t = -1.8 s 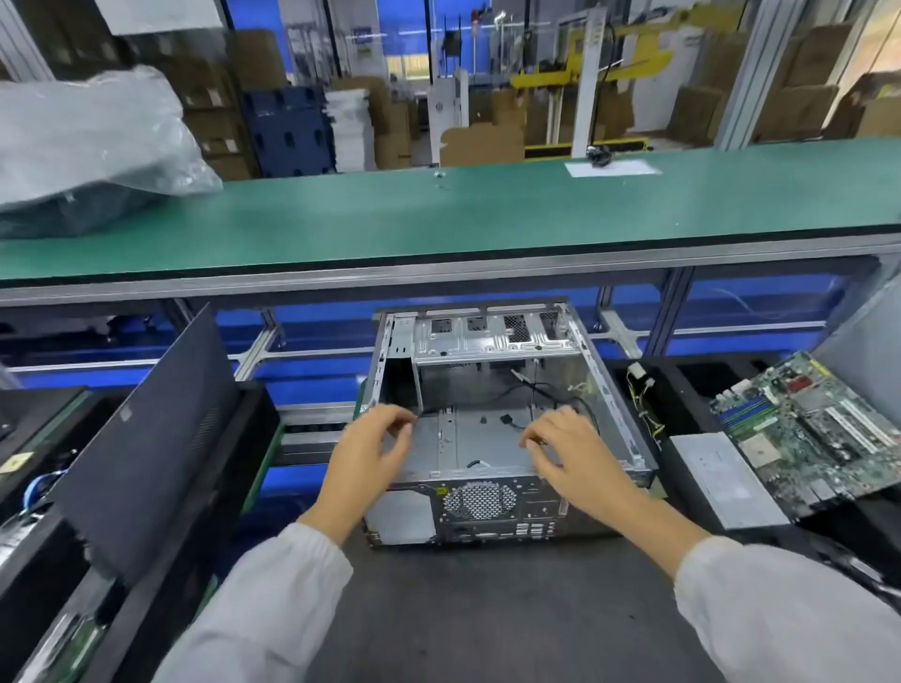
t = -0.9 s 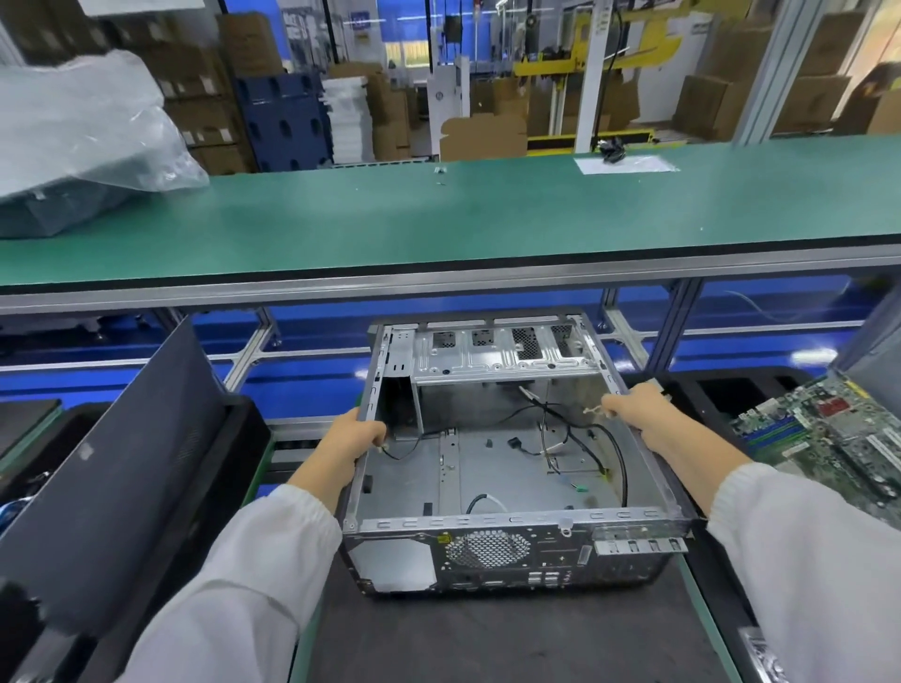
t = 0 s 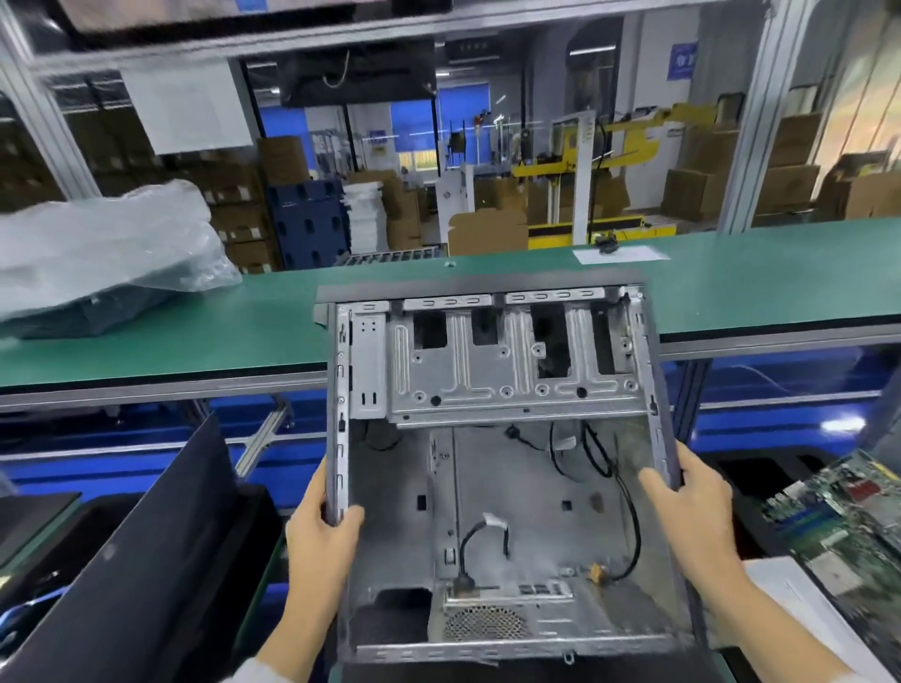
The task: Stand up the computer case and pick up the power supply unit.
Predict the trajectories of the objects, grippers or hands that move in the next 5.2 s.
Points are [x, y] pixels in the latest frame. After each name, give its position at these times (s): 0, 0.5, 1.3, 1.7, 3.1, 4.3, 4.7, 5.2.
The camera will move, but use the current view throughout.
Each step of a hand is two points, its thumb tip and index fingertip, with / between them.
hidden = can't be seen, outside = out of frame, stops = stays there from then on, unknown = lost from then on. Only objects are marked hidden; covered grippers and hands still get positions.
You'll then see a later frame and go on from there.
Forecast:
black open computer case: [500, 472] [489, 466] [487, 463] [485, 468] [490, 455] [467, 461] stops
grey power supply unit: [809, 617] [809, 617] [809, 617] [809, 617] [809, 617] [809, 617] [785, 615] [818, 578]
left hand: [352, 513]/[343, 454] [363, 527]/[340, 479] [375, 537]/[362, 510] [367, 577]/[369, 560] [411, 592]/[386, 555] [870, 653]/[807, 613] [750, 615]/[717, 615] [716, 589]/[702, 601]
right hand: [644, 472]/[635, 447] [618, 491]/[622, 461] [616, 520]/[619, 482] [619, 552]/[622, 529] [644, 574]/[654, 535] outside [761, 649]/[808, 575] [800, 558]/[810, 497]

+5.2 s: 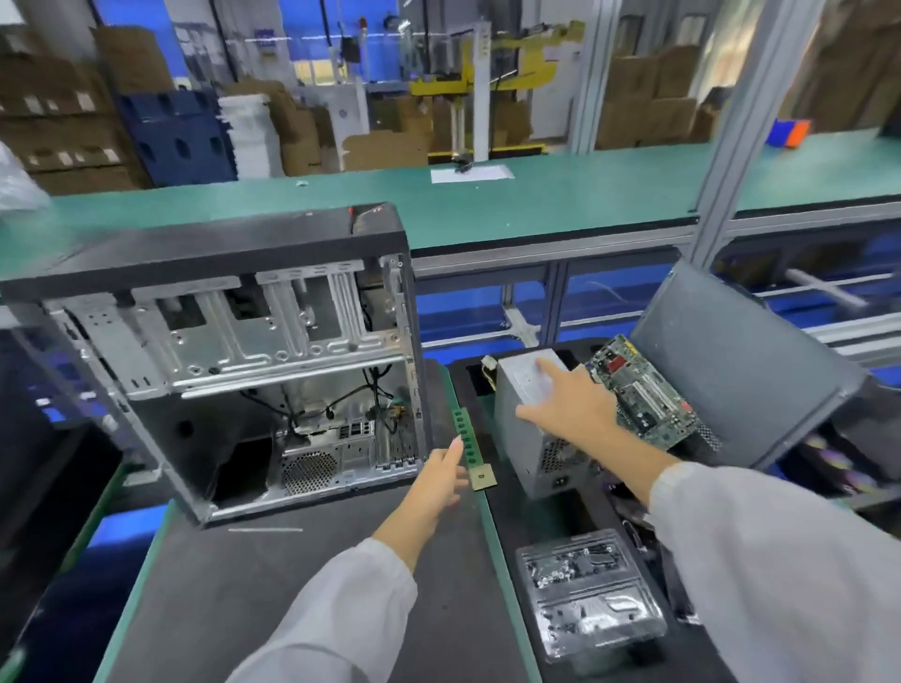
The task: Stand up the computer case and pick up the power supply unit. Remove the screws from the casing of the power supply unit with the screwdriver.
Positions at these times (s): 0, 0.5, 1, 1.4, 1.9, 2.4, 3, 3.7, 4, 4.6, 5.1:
grey power supply unit: [542, 423] [538, 432] [441, 505] [400, 578] [315, 629] [324, 621] [331, 610] stops
orange and black screwdriver: hidden hidden hidden hidden hidden outside outside outside outside [190, 495] [195, 496]
left hand: [458, 438]/[459, 452] [454, 414]/[498, 427] [354, 513]/[386, 512] [312, 515]/[344, 519] [256, 584]/[250, 549] [226, 590]/[240, 566] outside outside outside [231, 542]/[252, 533] [256, 571]/[274, 545]
right hand: [516, 406]/[538, 362] [570, 405]/[566, 414] [459, 492]/[470, 450] [301, 612]/[318, 500] outside/[286, 608] [229, 621]/[239, 592] outside outside outside [163, 439]/[227, 439] [181, 450]/[223, 455]

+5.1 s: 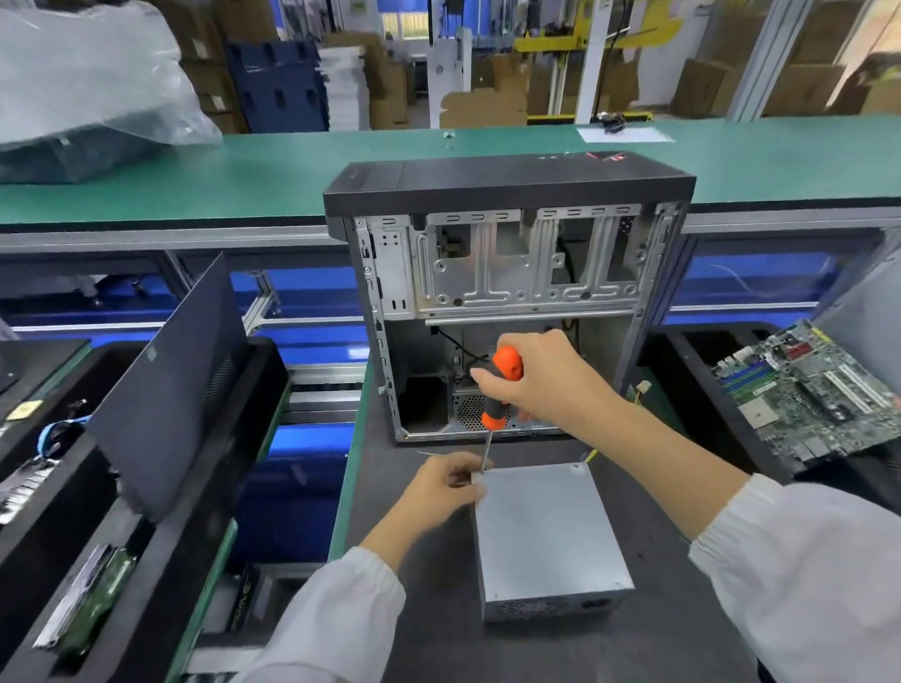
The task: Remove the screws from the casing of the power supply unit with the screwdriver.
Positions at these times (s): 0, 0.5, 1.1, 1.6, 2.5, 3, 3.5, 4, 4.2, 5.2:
left hand: [478, 489]/[488, 470] [483, 488]/[492, 466] [487, 488]/[493, 462] [482, 478]/[491, 461] [495, 445]/[493, 442] [499, 434]/[501, 436] [500, 432]/[505, 435] [498, 428]/[505, 430] stops
right hand: [472, 367]/[511, 377] [478, 366]/[516, 377] [466, 360]/[516, 369] [476, 398]/[479, 381] [462, 388]/[482, 379] [439, 374]/[507, 358] [456, 366]/[516, 365] [452, 366]/[500, 367] [477, 396]/[467, 368] [449, 377]/[505, 358]

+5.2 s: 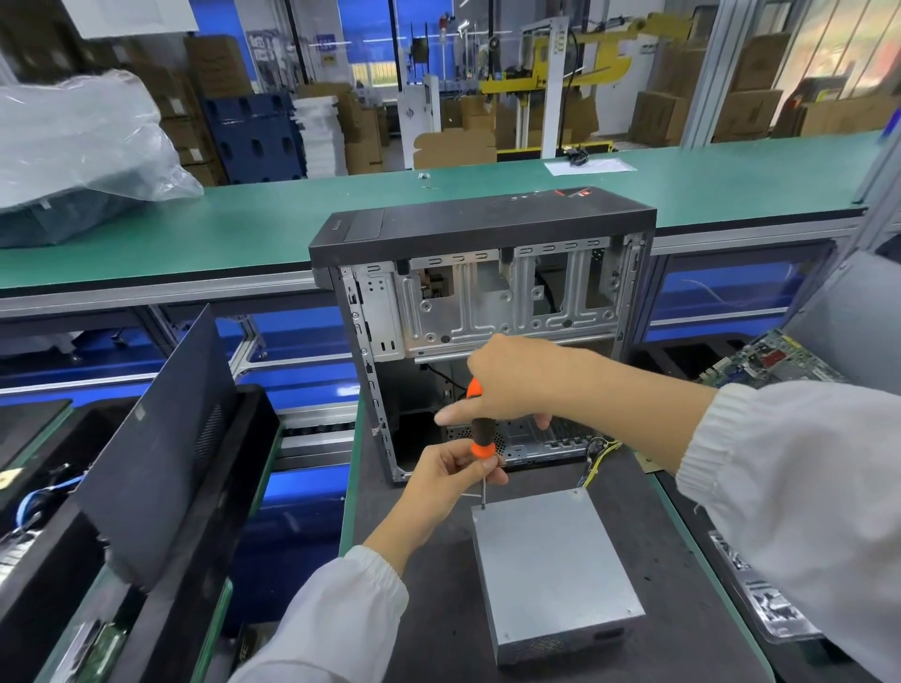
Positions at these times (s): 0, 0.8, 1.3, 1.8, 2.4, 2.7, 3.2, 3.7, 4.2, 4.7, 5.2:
orange and black screwdriver: [483, 441] [481, 441] [484, 440] [486, 443] [492, 440] [490, 439] [494, 442] [494, 428] [524, 416] [614, 423] [603, 430]
left hand: [494, 458]/[503, 459] [493, 455]/[500, 457] [496, 453]/[503, 458] [500, 458]/[508, 461] [501, 457]/[506, 460] [501, 455]/[503, 460] [503, 463]/[502, 455] [479, 509]/[481, 485] [477, 479]/[487, 472] [546, 469]/[562, 471] [567, 488]/[577, 489]
right hand: [442, 415]/[495, 392] [463, 435]/[443, 387] [454, 424]/[455, 376] [446, 419]/[493, 388] [472, 403]/[493, 397] [446, 416]/[493, 388] [472, 417]/[495, 405] [476, 390]/[503, 387] [511, 380]/[538, 386] [597, 388]/[621, 392] [590, 395]/[606, 397]

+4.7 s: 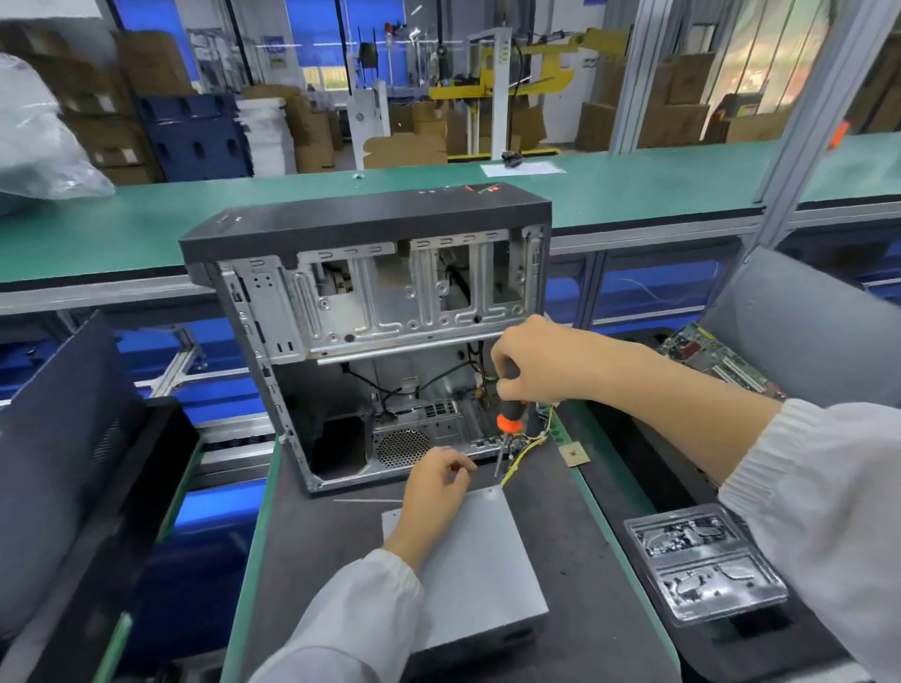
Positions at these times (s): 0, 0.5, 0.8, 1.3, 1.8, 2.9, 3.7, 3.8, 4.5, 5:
orange and black screwdriver: [511, 415] [504, 423] [507, 423] [504, 428] [508, 425] [495, 422] [502, 421] [501, 423] [498, 422] [486, 420]
left hand: [461, 467]/[478, 468] [483, 485]/[492, 486] [485, 484]/[489, 483] [487, 486]/[494, 487] [474, 491]/[492, 484] [507, 434]/[504, 439] [512, 441]/[512, 447] [512, 440]/[511, 449] [510, 436]/[503, 448] [510, 435]/[506, 443]
right hand: [494, 381]/[519, 384] [490, 389]/[508, 390] [488, 390]/[503, 390] [477, 384]/[512, 380] [482, 395]/[517, 383] [459, 376]/[492, 373] [452, 390]/[506, 377] [465, 381]/[506, 376] [465, 402]/[484, 367] [459, 398]/[515, 369]

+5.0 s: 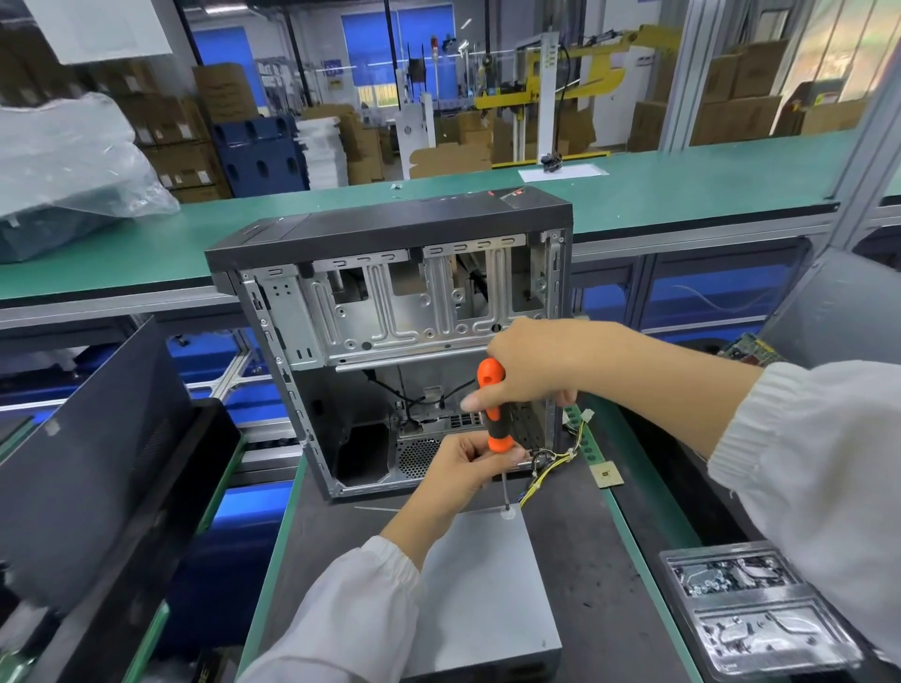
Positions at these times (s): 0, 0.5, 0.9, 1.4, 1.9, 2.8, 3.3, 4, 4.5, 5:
orange and black screwdriver: [498, 434] [497, 437] [513, 432] [507, 434] [513, 432] [511, 431] [516, 434] [519, 410] [524, 402] [537, 473]
left hand: [525, 451]/[522, 459] [528, 449]/[532, 456] [529, 446]/[534, 453] [527, 449]/[528, 456] [528, 449]/[522, 457] [525, 449]/[512, 463] [530, 451]/[505, 470] [491, 484]/[499, 473] [506, 474]/[508, 500] [481, 517]/[507, 517]
right hand: [466, 410]/[528, 382] [445, 401]/[504, 387] [459, 398]/[511, 372] [471, 397]/[517, 384] [507, 401]/[492, 397] [500, 423]/[485, 386] [476, 406]/[515, 383] [522, 375]/[503, 372] [534, 372]/[519, 363] [530, 438]/[532, 423]

